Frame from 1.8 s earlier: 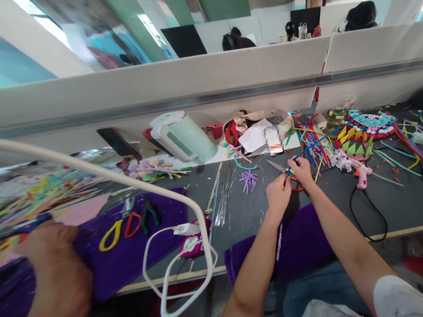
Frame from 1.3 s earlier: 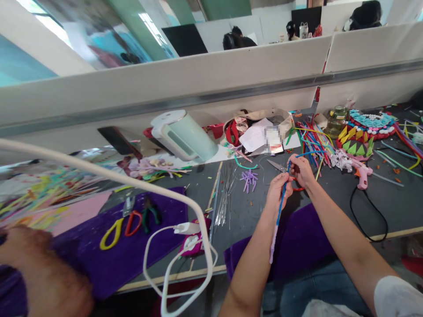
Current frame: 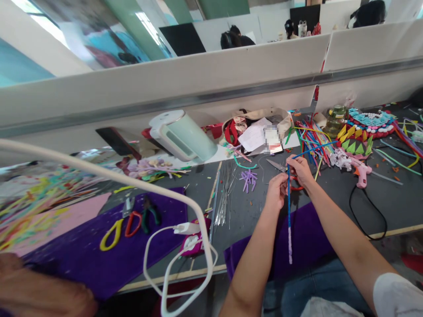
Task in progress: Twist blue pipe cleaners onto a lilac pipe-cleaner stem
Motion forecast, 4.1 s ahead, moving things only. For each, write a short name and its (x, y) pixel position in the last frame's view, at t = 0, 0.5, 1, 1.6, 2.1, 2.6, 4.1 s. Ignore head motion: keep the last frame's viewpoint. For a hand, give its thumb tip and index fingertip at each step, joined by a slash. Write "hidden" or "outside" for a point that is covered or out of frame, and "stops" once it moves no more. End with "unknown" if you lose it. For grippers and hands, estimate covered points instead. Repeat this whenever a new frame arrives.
blue and lilac pipe-cleaner stem: (289, 194) (288, 194) (288, 196) (286, 196) (284, 199) (303, 219) (304, 223)
left hand: (288, 177)/(291, 180) (286, 179)/(290, 182) (284, 181)/(285, 185) (284, 181)/(285, 183) (286, 178)/(288, 180) (306, 201)/(305, 201) (308, 200)/(307, 200)
right hand: (287, 159)/(289, 165) (285, 163)/(288, 169) (284, 165)/(287, 171) (282, 165)/(285, 170) (287, 162)/(290, 167) (301, 186)/(301, 189) (305, 184)/(304, 185)

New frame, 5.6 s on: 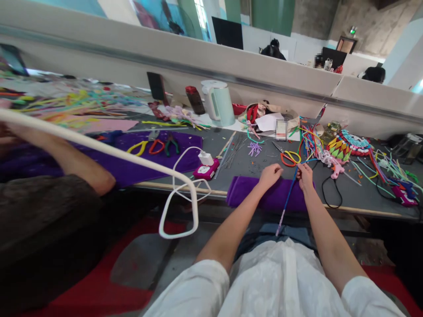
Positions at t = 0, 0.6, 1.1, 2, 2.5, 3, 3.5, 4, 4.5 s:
left hand: (284, 170)/(282, 173) (280, 164)/(279, 164) (292, 167)/(289, 168) (293, 168)/(291, 170) (294, 167)/(293, 169) (296, 170)/(292, 174) (295, 169)/(291, 173) stops

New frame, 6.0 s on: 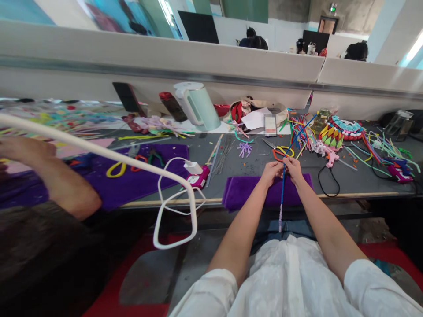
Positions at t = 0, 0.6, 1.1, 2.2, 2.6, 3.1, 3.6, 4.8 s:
blue and lilac pipe-cleaner stem: (283, 185) (283, 185) (282, 186) (276, 186) (275, 187) (274, 187) (277, 181) (278, 181)

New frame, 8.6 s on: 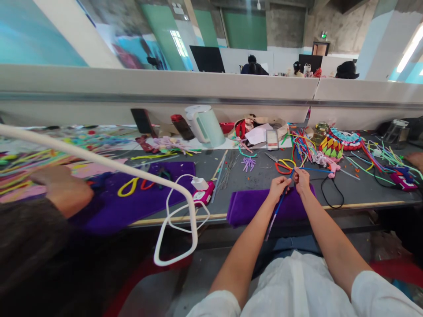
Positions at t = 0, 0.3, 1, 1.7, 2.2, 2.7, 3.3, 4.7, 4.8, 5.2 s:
blue and lilac pipe-cleaner stem: (282, 198) (282, 197) (287, 197) (281, 199) (278, 198) (287, 189) (279, 197) (286, 193) (283, 196) (278, 197)

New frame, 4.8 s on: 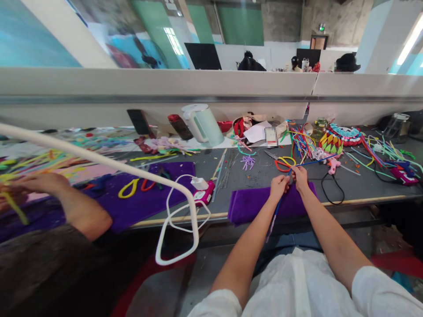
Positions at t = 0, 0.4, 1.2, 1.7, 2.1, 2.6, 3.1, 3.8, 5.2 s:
blue and lilac pipe-cleaner stem: (283, 194) (278, 194) (288, 183) (280, 195) (282, 194) (291, 180) (288, 192) stops

